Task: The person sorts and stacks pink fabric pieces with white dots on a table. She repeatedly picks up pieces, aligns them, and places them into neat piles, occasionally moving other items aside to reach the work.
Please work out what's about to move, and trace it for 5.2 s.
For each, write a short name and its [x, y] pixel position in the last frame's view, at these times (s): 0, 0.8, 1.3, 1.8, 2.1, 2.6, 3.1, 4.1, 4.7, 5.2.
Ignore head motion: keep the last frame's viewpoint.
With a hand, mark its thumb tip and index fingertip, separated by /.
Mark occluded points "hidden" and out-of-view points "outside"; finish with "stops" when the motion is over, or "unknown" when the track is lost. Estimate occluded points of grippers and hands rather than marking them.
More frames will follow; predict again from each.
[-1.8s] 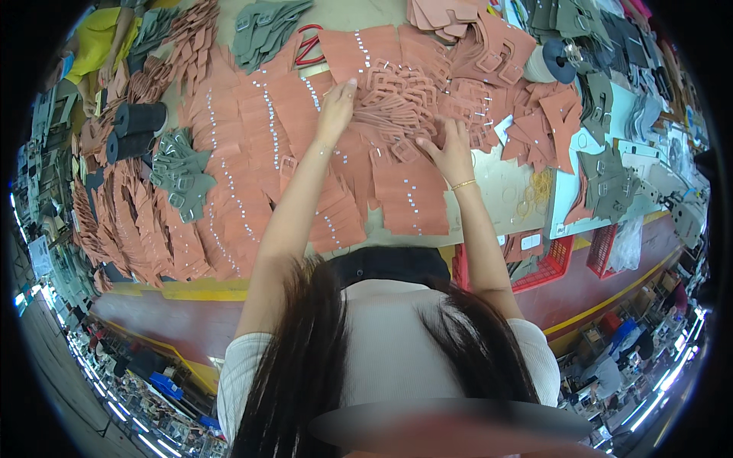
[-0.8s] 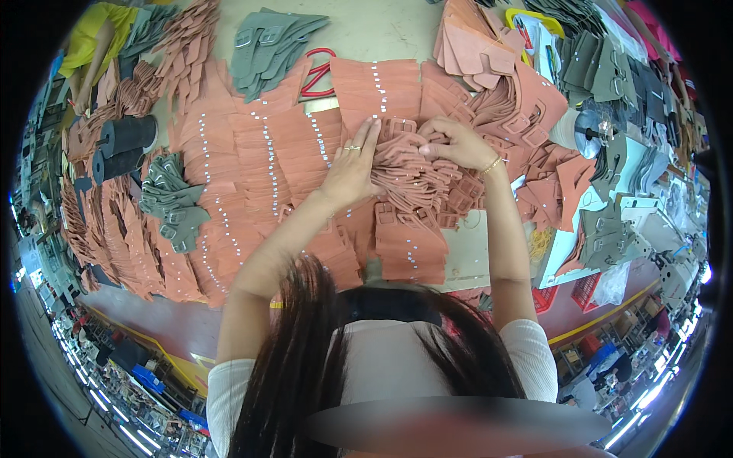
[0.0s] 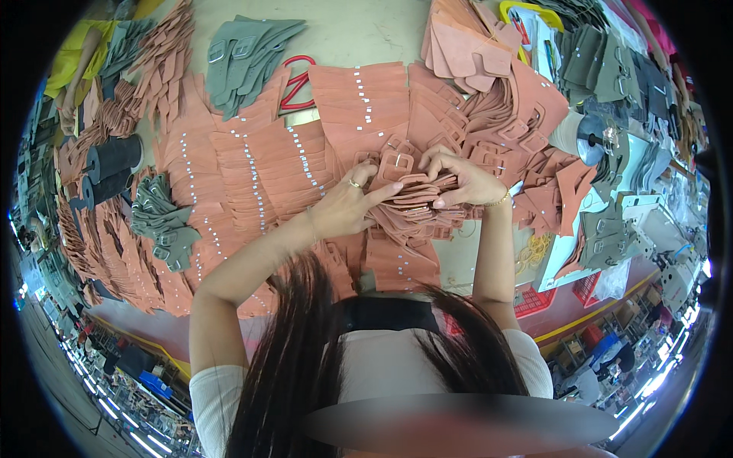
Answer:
large bundle of pink buckle pieces: [415, 200] [404, 189] [410, 188] [412, 175] [404, 144] [493, 229] [495, 238] [492, 230] [500, 248] [498, 256]
left hand: [371, 217]/[398, 183] [374, 207]/[362, 150] [376, 209]/[368, 169] [386, 196]/[384, 149] [377, 171]/[372, 120] [462, 261]/[439, 185] [481, 260]/[460, 229] [307, 287]/[307, 278] [264, 277]/[272, 270] [259, 254]/[266, 246]
right hand: [434, 209]/[430, 178] [422, 196]/[418, 168] [426, 180]/[424, 160] [423, 159]/[422, 142] [417, 123]/[417, 108] [499, 176]/[497, 168] [502, 209]/[507, 206] [480, 269]/[490, 268] [477, 262]/[494, 253] [443, 248]/[431, 228]

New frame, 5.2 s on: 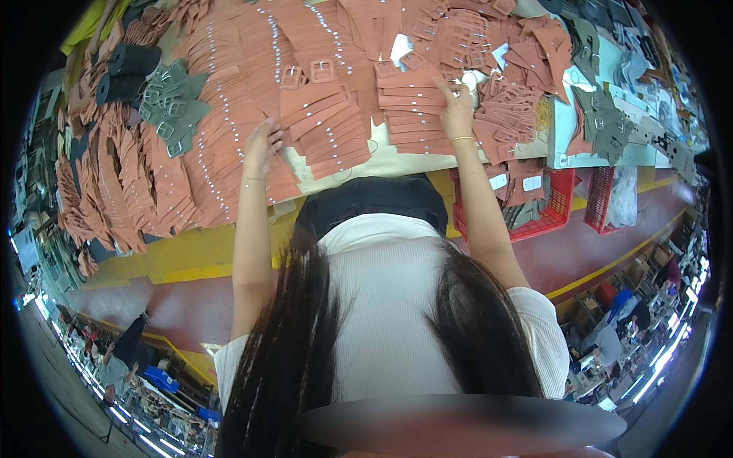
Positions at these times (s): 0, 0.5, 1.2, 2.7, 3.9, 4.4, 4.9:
small stack of pink buckle pieces: [309, 88] [309, 88] [306, 88] [292, 80] [304, 92] [306, 92] [316, 94]
left hand: [267, 122]/[274, 120] [275, 108]/[279, 108] [270, 107]/[274, 105] [283, 100]/[295, 97] [270, 88]/[295, 91] [291, 95]/[300, 93] [327, 113]/[315, 109]
right hand: [451, 105]/[436, 79] [447, 117]/[430, 94] [444, 101]/[454, 96] [343, 84]/[340, 68] [351, 90]/[346, 82] [351, 90]/[348, 82] [360, 93]/[357, 86]

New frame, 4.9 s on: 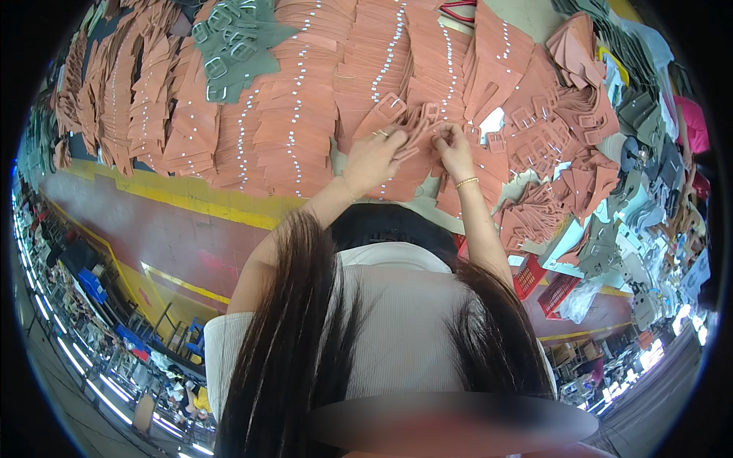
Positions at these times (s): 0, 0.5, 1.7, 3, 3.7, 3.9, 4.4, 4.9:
left hand: [406, 153]/[397, 142] [384, 125]/[384, 114] [392, 154]/[401, 140] [390, 161]/[398, 145] [382, 163]/[385, 148] [383, 161]/[386, 145] [386, 160]/[391, 142] [392, 159]/[395, 141]
right hand: [434, 137]/[435, 128] [430, 133]/[431, 127] [440, 122]/[436, 125] [437, 134]/[434, 134] [453, 142]/[461, 123] [451, 145]/[452, 126] [450, 111]/[445, 106] [453, 92]/[448, 71]

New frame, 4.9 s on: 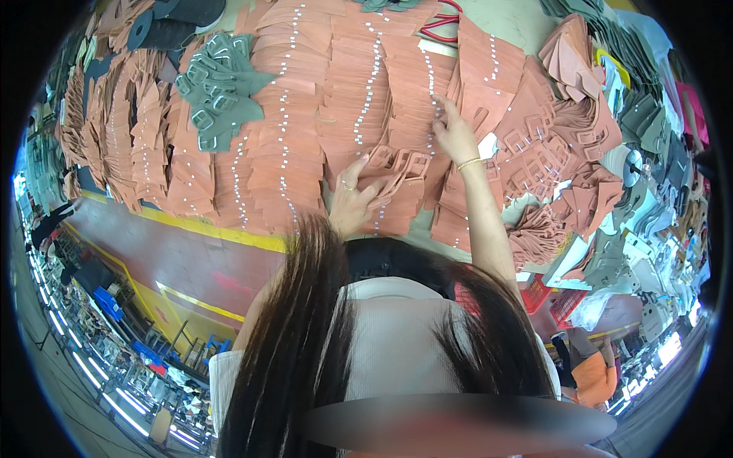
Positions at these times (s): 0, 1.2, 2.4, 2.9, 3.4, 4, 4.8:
pile of green buckle pieces: [387, 3] [387, 3] [387, 3] outside outside outside outside
right hand: [441, 121]/[435, 99] [481, 64]/[480, 51] outside/[411, 4] outside outside outside outside

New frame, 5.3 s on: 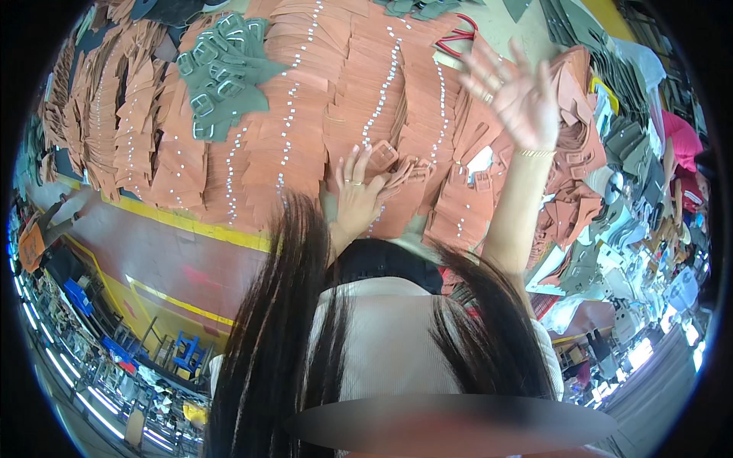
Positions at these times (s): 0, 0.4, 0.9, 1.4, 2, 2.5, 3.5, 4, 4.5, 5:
small stack of pink buckle pieces: [400, 172] [407, 197] [401, 255] [393, 255] [380, 249] [314, 162] [277, 122] [285, 130] stops
left hand: [378, 194]/[383, 180] [395, 223]/[398, 207] [396, 260]/[398, 238] [384, 261]/[382, 233] [370, 263]/[370, 236] [312, 187]/[309, 160] [260, 138]/[235, 128] [291, 151]/[282, 140] [340, 168]/[334, 154] [344, 165]/[339, 153]
right hand: [543, 64]/[508, 40] [479, 206]/[465, 200] [440, 223]/[405, 217] [405, 249]/[407, 222] [395, 246]/[397, 223] [411, 237]/[406, 227] [416, 234]/[412, 225] [485, 217]/[486, 195] [468, 218]/[468, 197] [480, 204]/[483, 194]

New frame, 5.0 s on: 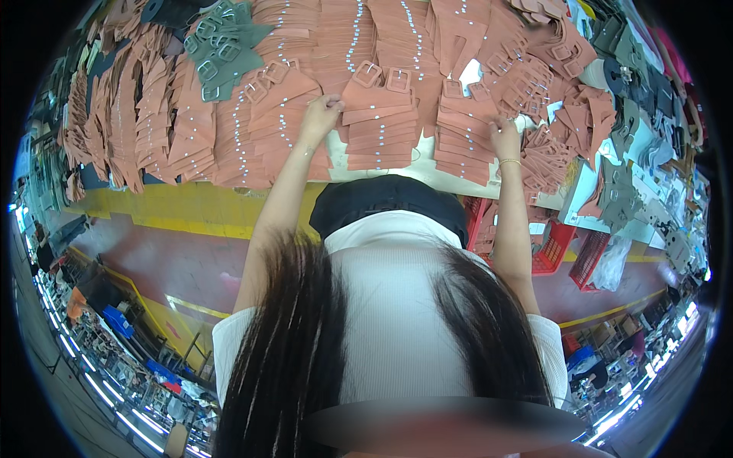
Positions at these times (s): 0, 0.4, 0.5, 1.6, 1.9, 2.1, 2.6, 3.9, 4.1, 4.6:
pink buckle piece: [376, 89] [376, 89] [376, 89] [376, 89] [376, 89] [376, 89] [373, 93] [311, 155] stops
pink buckle piece: [467, 103] [467, 103] [467, 103] [467, 103] [467, 103] [467, 103] [471, 107] [377, 101] stops
left hand: [341, 104]/[336, 98] [336, 100]/[338, 99] [335, 99]/[338, 99] [350, 96]/[345, 96] [348, 96]/[343, 97] [348, 97]/[344, 97] [353, 96]/[352, 97] [305, 154]/[307, 152] [308, 156]/[310, 154] [312, 156]/[313, 153]
right hand: [489, 124]/[489, 115] [484, 115]/[500, 115] [484, 115]/[500, 115] [488, 117]/[499, 109] [488, 121]/[498, 113] [485, 132]/[500, 128] [497, 124]/[496, 126] [399, 104]/[419, 98] [397, 106]/[418, 105] [398, 110]/[417, 111]

